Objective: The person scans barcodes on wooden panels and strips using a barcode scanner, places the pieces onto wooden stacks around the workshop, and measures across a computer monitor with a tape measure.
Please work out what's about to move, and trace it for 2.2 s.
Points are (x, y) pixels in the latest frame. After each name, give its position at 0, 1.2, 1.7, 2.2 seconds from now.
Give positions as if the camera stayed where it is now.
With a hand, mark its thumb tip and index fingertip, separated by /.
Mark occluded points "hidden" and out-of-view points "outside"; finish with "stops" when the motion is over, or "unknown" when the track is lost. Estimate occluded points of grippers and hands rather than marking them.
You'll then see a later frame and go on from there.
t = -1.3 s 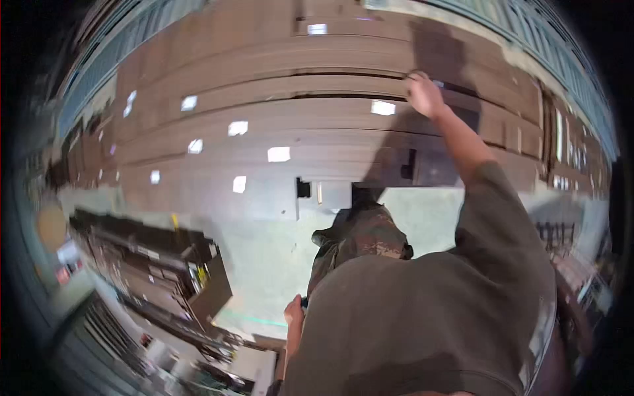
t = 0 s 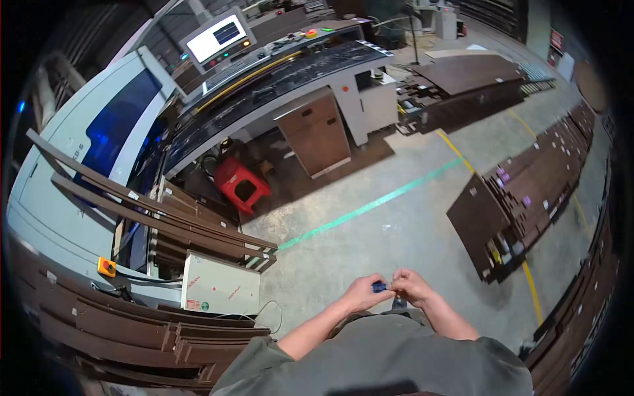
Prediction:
tape measure: (380, 287) (249, 80) (213, 54) (209, 46)
left hand: (390, 294)/(383, 284) (217, 105)/(220, 98) (195, 70)/(196, 66) (192, 60)/(194, 56)
right hand: (389, 285)/(396, 281) (294, 49)/(295, 49) (232, 40)/(232, 42) (221, 37)/(222, 38)

